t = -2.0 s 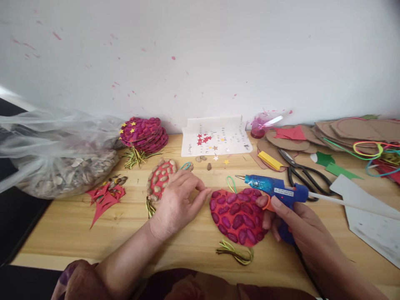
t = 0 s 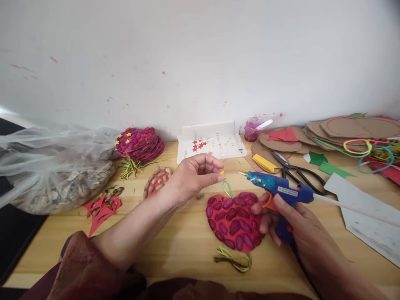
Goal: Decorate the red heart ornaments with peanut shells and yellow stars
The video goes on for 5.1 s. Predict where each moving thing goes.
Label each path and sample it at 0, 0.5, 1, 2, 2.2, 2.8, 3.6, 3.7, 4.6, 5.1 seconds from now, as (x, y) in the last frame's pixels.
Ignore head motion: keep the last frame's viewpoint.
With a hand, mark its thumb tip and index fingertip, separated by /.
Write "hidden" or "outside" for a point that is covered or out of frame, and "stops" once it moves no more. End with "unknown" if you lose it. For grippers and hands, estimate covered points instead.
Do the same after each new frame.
blue hot glue gun: (284, 192) (263, 189) (254, 192) (255, 187) (253, 187) (251, 187) (245, 189) (245, 190) (249, 192) (251, 192)
small yellow star: (222, 173) (225, 204) (224, 212) (228, 207) (229, 208) (227, 211) (224, 216) (224, 218) (225, 225) (224, 221)
left hand: (226, 178)/(220, 168) (229, 211)/(226, 195) (227, 215)/(233, 203) (230, 210)/(226, 210) (229, 210)/(226, 210) (225, 212)/(224, 213) (219, 218)/(218, 219) (214, 216)/(214, 218) unknown
right hand: (270, 194)/(261, 204) (239, 206)/(240, 206) (227, 212)/(230, 207) (230, 206)/(233, 200) (230, 207)/(232, 200) (228, 207)/(231, 201) (225, 212)/(232, 217) (226, 213)/(232, 215) (230, 211)/(237, 216) (231, 210)/(236, 212)

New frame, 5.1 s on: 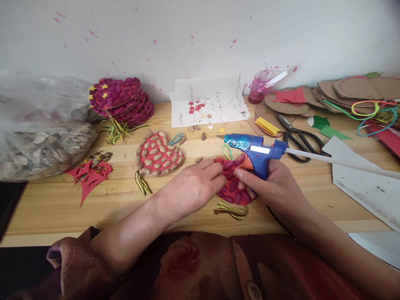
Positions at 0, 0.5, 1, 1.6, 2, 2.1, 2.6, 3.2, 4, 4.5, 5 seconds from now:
blue hot glue gun: (257, 151) (256, 151) (252, 151) (247, 152) (259, 167) (260, 177) (256, 180) (254, 178) (253, 178) (252, 177) (267, 158)
small yellow star: (226, 180) (225, 177) (227, 177) (224, 177) (208, 161) (207, 161) (207, 163) (208, 164) (207, 163) (207, 164) (210, 172)
left hand: (221, 185)/(223, 188) (217, 177)/(220, 180) (225, 175)/(226, 179) (221, 179)/(220, 182) (205, 165)/(204, 168) (205, 164)/(204, 168) (206, 166)/(206, 170) (206, 167)/(206, 171) (205, 167)/(205, 171) (205, 167)/(205, 171) (206, 173)/(206, 177)
right hand: (234, 169)/(238, 172) (233, 173)/(235, 171) (229, 175)/(231, 173) (228, 173)/(231, 177) (252, 177)/(266, 203) (253, 191)/(275, 215) (249, 194)/(247, 198) (246, 192)/(247, 197) (246, 192)/(249, 200) (245, 192)/(256, 206) (264, 161)/(255, 177)

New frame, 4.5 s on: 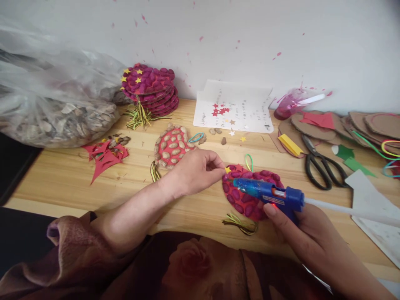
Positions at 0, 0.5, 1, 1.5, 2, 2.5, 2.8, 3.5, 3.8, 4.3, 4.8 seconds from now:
blue hot glue gun: (271, 194) (294, 179) (291, 180) (290, 180) (291, 178) (291, 178) (291, 178) (291, 178) (307, 179) (343, 180) (316, 181)
small yellow star: (227, 170) (227, 179) stops
left hand: (225, 173)/(223, 177) (223, 179)/(222, 183) (223, 177)/(220, 181) (224, 177)/(220, 178) (214, 185)/(229, 180) (215, 184)/(230, 181) (217, 187)/(228, 181) (218, 191)/(230, 179) (213, 188)/(229, 180) (213, 186)/(230, 177) (229, 144)/(228, 148)
right hand: (264, 208)/(270, 225) (292, 181)/(275, 195) (286, 184)/(273, 206) (285, 184)/(283, 218) (288, 183)/(274, 198) (288, 183)/(277, 201) (286, 183)/(274, 200) (287, 182)/(277, 201) (310, 180)/(282, 195) (378, 182)/(321, 190) (311, 183)/(286, 196)

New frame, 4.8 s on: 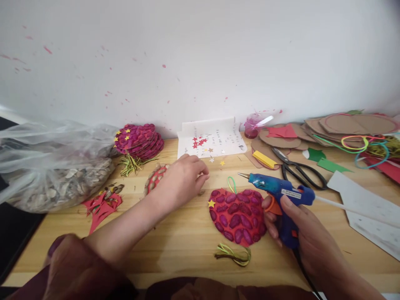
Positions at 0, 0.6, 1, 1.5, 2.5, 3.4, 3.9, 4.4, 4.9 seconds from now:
blue hot glue gun: (284, 192) (285, 191) (287, 192) (284, 180) (282, 182) (272, 183) (270, 184) (267, 185) (265, 185)
small yellow star: (222, 163) (229, 173) (234, 181) (245, 197) (249, 208) (246, 212) (245, 213) stops
left hand: (205, 173)/(206, 176) (222, 164)/(221, 163) (221, 162)/(222, 163) (251, 199)/(240, 202) (257, 216)/(247, 211) (247, 214)/(241, 219) (247, 221)/(239, 219) stops
right hand: (279, 195)/(267, 212) (279, 195)/(269, 215) (278, 195)/(270, 216) (259, 199)/(259, 189) (252, 204)/(257, 203) (247, 206)/(252, 201) (247, 206)/(251, 202) stops

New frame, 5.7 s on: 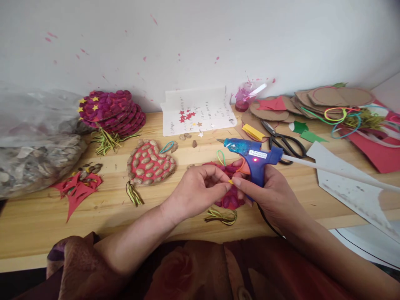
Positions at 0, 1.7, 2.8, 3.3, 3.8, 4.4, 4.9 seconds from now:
blue hot glue gun: (254, 154) (280, 187) (264, 185) (261, 186) (258, 186) stops
small yellow star: (231, 181) (234, 213) (236, 221) (236, 220) (235, 219) (240, 227) (239, 225)
left hand: (235, 186)/(230, 189) (223, 214)/(230, 219) (223, 223)/(233, 226) (223, 221)/(232, 224) (223, 222)/(233, 225) (227, 232)/(236, 234) (226, 228)/(234, 230)
right hand: (232, 176)/(238, 173) (269, 201)/(271, 206) (256, 200)/(253, 199) (253, 200)/(251, 200) (250, 202)/(241, 188) (249, 201)/(238, 185) (248, 201)/(242, 190)

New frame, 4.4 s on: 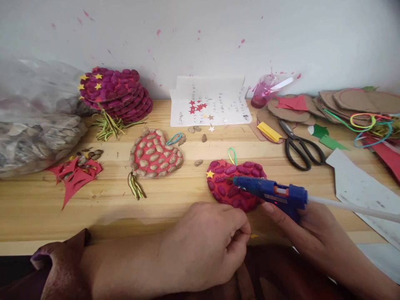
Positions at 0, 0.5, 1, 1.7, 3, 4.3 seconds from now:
blue hot glue gun: (274, 192) (272, 191) (277, 180) (284, 164) (282, 164) (281, 164)
small yellow star: (253, 236) (251, 233) (244, 222) (228, 180) (228, 179) (225, 177)
left hand: (238, 239)/(248, 242) (236, 235)/(245, 238) (234, 221)/(240, 227) (215, 182)/(218, 187) (216, 183)/(221, 182) (214, 198)/(223, 180)

